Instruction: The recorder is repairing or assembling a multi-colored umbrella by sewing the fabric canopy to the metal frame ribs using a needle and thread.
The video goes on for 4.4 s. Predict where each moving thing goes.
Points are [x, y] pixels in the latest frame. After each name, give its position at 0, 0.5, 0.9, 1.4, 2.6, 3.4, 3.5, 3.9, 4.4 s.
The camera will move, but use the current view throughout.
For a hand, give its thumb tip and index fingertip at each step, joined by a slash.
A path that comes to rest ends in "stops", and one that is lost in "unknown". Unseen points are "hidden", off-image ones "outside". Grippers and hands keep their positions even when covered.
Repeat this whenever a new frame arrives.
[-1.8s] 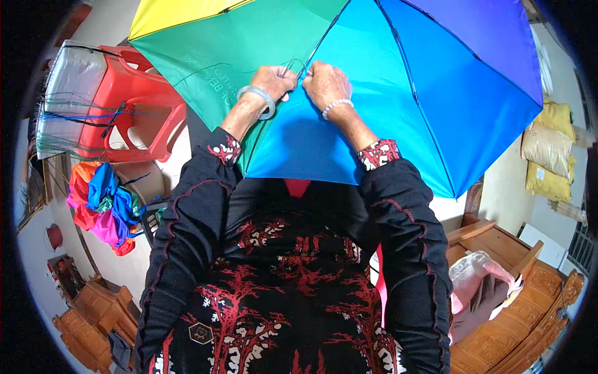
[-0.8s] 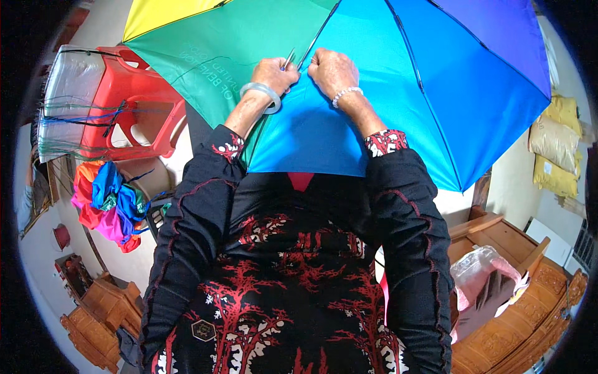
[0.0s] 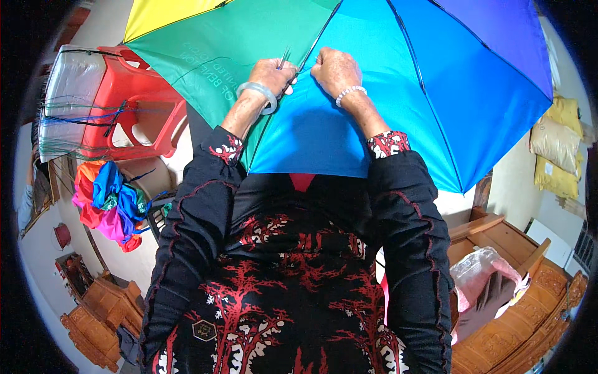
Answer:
rainbow umbrella: [344, 65] [344, 60] [350, 59] [373, 52] [333, 6] [346, 49] [346, 55] [347, 63] [342, 64]
blue-handled thread snips: [282, 63] [282, 61] [286, 60] [276, 62] [340, 58] [341, 52] [340, 55] [332, 70] [338, 56]
sewing needle with green thread: [315, 61] [377, 38] [342, 44] [299, 61] hidden hidden hidden hidden hidden
left hand: [297, 70]/[296, 74] [296, 68]/[296, 73] [297, 67]/[297, 75] [291, 57]/[297, 68] [310, 73]/[308, 73] [304, 69]/[304, 70] [303, 69]/[304, 70] [297, 66]/[299, 66] [294, 61]/[298, 64]
right hand: [317, 65]/[321, 62] [367, 41]/[370, 41] [342, 50]/[341, 51] [307, 65]/[310, 57] [337, 48]/[335, 54] [333, 59]/[339, 66] [331, 60]/[337, 67] [331, 80]/[339, 68] [313, 67]/[326, 60]

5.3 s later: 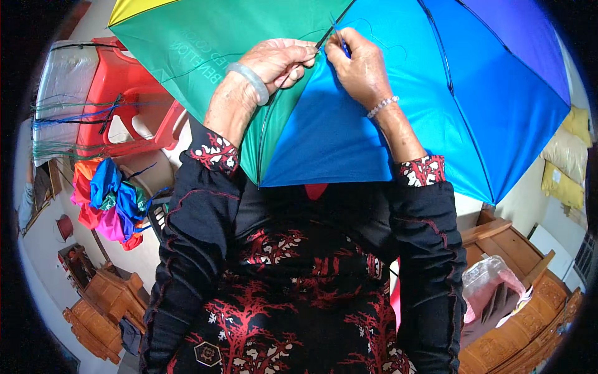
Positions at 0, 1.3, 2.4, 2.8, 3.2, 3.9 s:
rainbow umbrella: [348, 64] [363, 67] [388, 24] [388, 24] [388, 24] [373, 47]
blue-handled thread snips: [339, 39] [349, 40] [461, 3] outside [381, 33] [369, 35]
sewing needle with green thread: [323, 49] hidden [418, 6] [319, 15] [315, 61] hidden
left hand: [313, 48]/[317, 53] [311, 47]/[315, 51] [288, 31]/[278, 33] [310, 12]/[295, 25] [310, 53]/[299, 59] [316, 75]/[309, 73]
right hand: [328, 45]/[332, 44] [334, 40]/[339, 38] outside outside [362, 46]/[363, 47] [353, 46]/[362, 48]

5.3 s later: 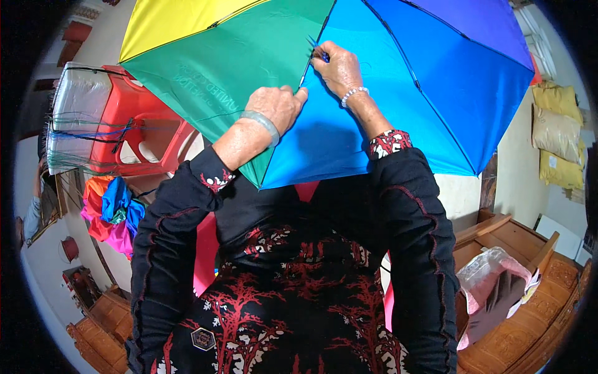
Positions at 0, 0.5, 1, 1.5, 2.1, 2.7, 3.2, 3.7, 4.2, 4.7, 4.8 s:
rainbow umbrella: [329, 69] [331, 70] [329, 71] [329, 73] [331, 78] [333, 78] outside stops
blue-handled thread snips: [320, 52] [332, 49] [315, 66] [312, 66] [312, 66] [320, 60] [318, 39] [321, 4] outside outside [184, 2]
sewing needle with green thread: hidden hidden hidden hidden hidden hidden [304, 61] [113, 81] [41, 190] [43, 181] [42, 181]
left hand: [292, 103]/[299, 92] [297, 102]/[297, 92] [299, 102]/[299, 92] [297, 103]/[296, 94] [290, 104]/[285, 101] [292, 103]/[286, 100] [298, 80]/[293, 79] [109, 97]/[116, 83] [42, 198]/[45, 188] [41, 188]/[44, 180] [40, 186]/[43, 178]
right hand: [312, 59]/[317, 54] [321, 55]/[326, 49] [314, 75]/[325, 68] [313, 74]/[323, 67] [311, 75]/[321, 68] [316, 67]/[327, 65] [301, 46]/[300, 56] [284, 30]/[295, 28] outside [190, 10]/[190, 5] [183, 18]/[184, 12]

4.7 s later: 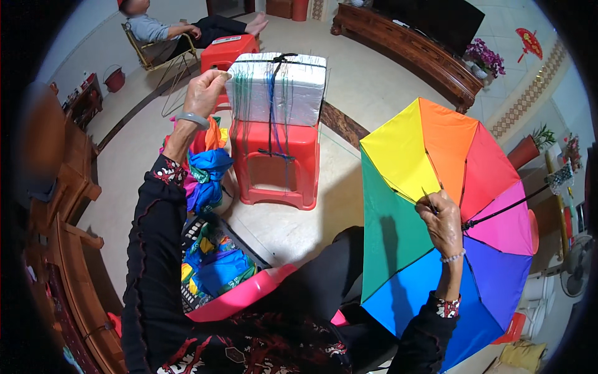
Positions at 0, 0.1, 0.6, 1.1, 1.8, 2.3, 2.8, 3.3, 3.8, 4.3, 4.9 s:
blue-handled thread snips: [432, 204] [423, 196] [407, 176] [350, 177] [351, 196] [373, 204] [382, 222] [397, 223] [396, 224] [395, 224] [370, 223]
sewing needle with green thread: [230, 76] [228, 71] [212, 69] [250, 87] [335, 193] [288, 89] [299, 67] hidden hidden hidden hidden
left hand: [225, 74]/[230, 76] [223, 70]/[228, 72] [207, 70]/[210, 72] [247, 95]/[249, 85] [333, 191]/[334, 194] [286, 90]/[286, 91] [300, 72]/[297, 70] [269, 64]/[267, 59] [246, 74]/[244, 75] [270, 58]/[265, 56] [258, 55]/[252, 52]
right hand: [423, 207]/[425, 205] [415, 201]/[417, 199] [395, 178]/[394, 182] [337, 185]/[336, 187] [339, 196]/[341, 184] [365, 204]/[362, 198] [372, 219]/[372, 214] [386, 219]/[385, 214] [386, 224]/[385, 220] [385, 224]/[384, 219] [369, 229]/[369, 223]

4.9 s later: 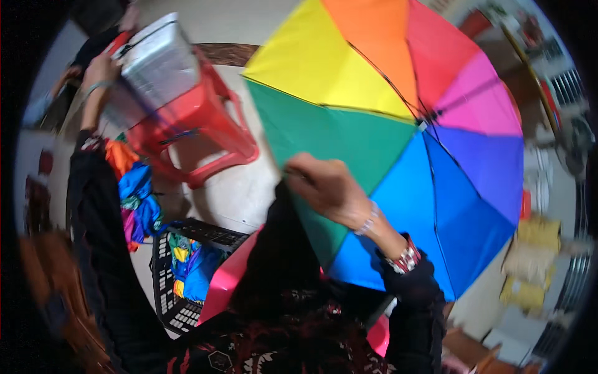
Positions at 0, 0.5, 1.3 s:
blue-handled thread snips: [299, 175] [300, 199] [301, 196]
right hand: [300, 183]/[298, 175] [294, 204]/[293, 194] [297, 199]/[294, 190]

